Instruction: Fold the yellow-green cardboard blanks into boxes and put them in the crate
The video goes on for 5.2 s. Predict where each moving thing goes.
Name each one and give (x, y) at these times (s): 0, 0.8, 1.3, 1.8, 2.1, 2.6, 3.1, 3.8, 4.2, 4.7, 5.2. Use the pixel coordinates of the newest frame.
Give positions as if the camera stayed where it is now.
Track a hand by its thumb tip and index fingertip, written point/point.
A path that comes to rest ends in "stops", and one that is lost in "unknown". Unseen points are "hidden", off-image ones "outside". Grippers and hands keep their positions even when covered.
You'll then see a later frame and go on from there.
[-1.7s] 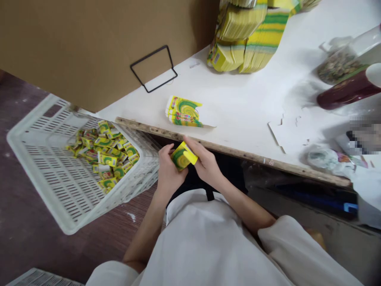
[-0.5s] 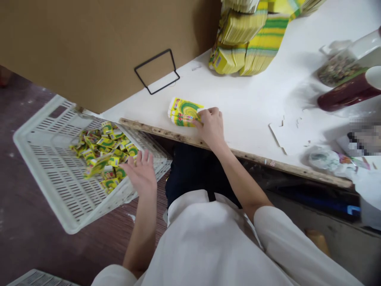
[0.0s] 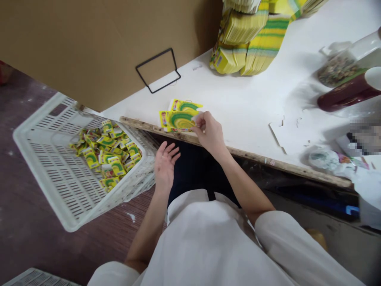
yellow-green cardboard box: (179, 120) (162, 155) (183, 151) (188, 160) (188, 162) (182, 155) (175, 155) hidden hidden hidden hidden
yellow-green cardboard box: (187, 106) (187, 106) (187, 106) (187, 106) (187, 106) (187, 106) (187, 106) (179, 117) (156, 157) (181, 153) (188, 157)
left hand: (164, 155)/(167, 142) (145, 158)/(167, 146) (157, 160)/(165, 136) (193, 167)/(182, 149) (192, 168)/(186, 153) (187, 164)/(182, 148) (176, 163)/(164, 148) (164, 156)/(164, 141) (143, 158)/(161, 151) (149, 157)/(160, 139) (196, 165)/(181, 144)
right hand: (193, 127)/(196, 125) (172, 174)/(176, 159) (193, 151)/(184, 157) (183, 156)/(177, 141) (184, 161)/(179, 139) (189, 158)/(179, 151) (183, 163)/(185, 135) (192, 135)/(195, 130) (167, 180)/(175, 164) (194, 150)/(184, 153) (191, 145)/(214, 119)

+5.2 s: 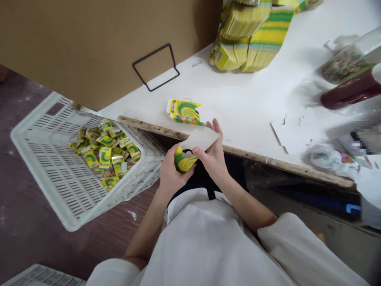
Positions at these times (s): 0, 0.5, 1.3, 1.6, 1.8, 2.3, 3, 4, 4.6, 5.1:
yellow-green cardboard box: (186, 158) (190, 161) (188, 155) (183, 157) (182, 156) (97, 159) hidden hidden hidden hidden
yellow-green cardboard box: (185, 110) (185, 110) (185, 110) (185, 110) (185, 110) (186, 110) (159, 148) (155, 156) (173, 153) (187, 156)
left hand: (195, 165)/(180, 144) (198, 166)/(180, 143) (190, 164)/(182, 147) (188, 166)/(182, 149) (188, 165)/(182, 147) (111, 162)/(127, 151) (151, 153)/(161, 136) (136, 159)/(165, 146) (139, 151)/(157, 140) (199, 167)/(182, 147)
right hand: (190, 145)/(214, 117) (201, 156)/(181, 150) (191, 154)/(186, 132) (189, 166)/(182, 161) (187, 164)/(182, 145) (190, 123)/(193, 113) (182, 148)/(184, 146) (167, 180)/(173, 160) (186, 156)/(180, 155) (193, 149)/(200, 118)

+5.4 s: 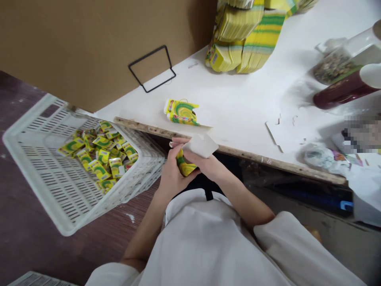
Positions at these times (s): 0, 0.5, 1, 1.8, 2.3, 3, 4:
yellow-green cardboard box: (186, 161) (185, 162) (179, 158) (180, 161) (109, 156) hidden hidden
yellow-green cardboard box: (182, 110) (182, 110) (182, 110) (182, 110) (182, 110) (168, 124) (154, 156)
left hand: (198, 169)/(182, 145) (193, 169)/(181, 149) (186, 166)/(176, 149) (188, 169)/(181, 149) (118, 167)/(134, 148) (158, 156)/(163, 141) (130, 159)/(159, 149)
right hand: (183, 153)/(173, 140) (182, 163)/(175, 139) (185, 161)/(176, 145) (186, 167)/(177, 145) (181, 129)/(184, 115) (183, 132)/(185, 129) (163, 176)/(171, 159)

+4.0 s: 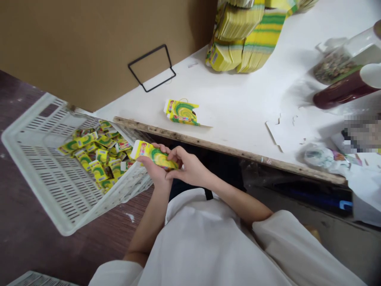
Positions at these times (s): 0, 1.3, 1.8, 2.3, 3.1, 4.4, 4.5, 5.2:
yellow-green cardboard box: (154, 156) (181, 154) (184, 160) (181, 154) (180, 156) hidden hidden hidden
yellow-green cardboard box: (182, 111) (182, 111) (182, 111) (182, 111) (182, 111) (177, 115) (175, 115) (161, 149)
left hand: (130, 159)/(159, 149) (193, 160)/(174, 143) (194, 164)/(186, 152) unknown
right hand: (163, 176)/(171, 159) (186, 144)/(170, 133) (183, 154)/(170, 136) (187, 153)/(168, 145) (182, 161)/(173, 149) (193, 125)/(194, 121) (192, 127)/(193, 124) (167, 170)/(174, 151)

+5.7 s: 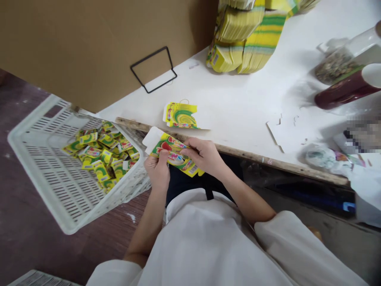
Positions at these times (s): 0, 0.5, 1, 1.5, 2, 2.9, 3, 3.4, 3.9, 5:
yellow-green cardboard box: (174, 153) (177, 153) (186, 160) (182, 152) (180, 154) (182, 156) (181, 156) hidden hidden hidden
yellow-green cardboard box: (182, 115) (182, 115) (182, 115) (182, 115) (182, 115) (182, 115) (182, 115) (182, 115) (180, 119) (152, 153)
left hand: (166, 147)/(166, 150) (187, 173)/(174, 141) (195, 167)/(185, 145) (189, 161)/(176, 143) (187, 162)/(179, 145) (189, 165)/(182, 148) (189, 165)/(181, 148) (98, 155)/(125, 146) (158, 149)/(164, 142) (149, 151)/(155, 133)
right hand: (180, 151)/(182, 154) (182, 159)/(171, 161) (182, 153)/(174, 138) (191, 152)/(173, 141) (187, 157)/(175, 152) (186, 159)/(177, 144) (184, 160)/(176, 139) (194, 122)/(195, 116) (195, 123)/(193, 121) (176, 157)/(179, 153)

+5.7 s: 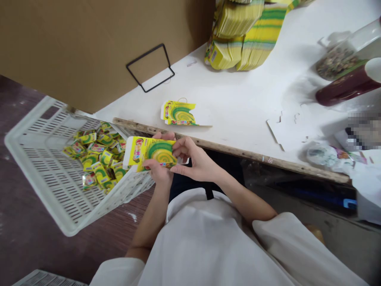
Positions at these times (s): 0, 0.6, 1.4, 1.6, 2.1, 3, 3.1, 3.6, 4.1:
yellow-green cardboard box: (152, 153) (154, 151) (160, 149) (164, 137) (173, 151) (183, 156) (183, 157) (182, 157) (176, 152)
right hand: (169, 172)/(174, 152) (167, 175)/(170, 157) (177, 149)/(177, 153) (191, 138)/(183, 141) (181, 154)/(177, 138) (186, 146)/(168, 136) (186, 146)/(167, 139) (186, 153)/(169, 139) (184, 152)/(172, 135)

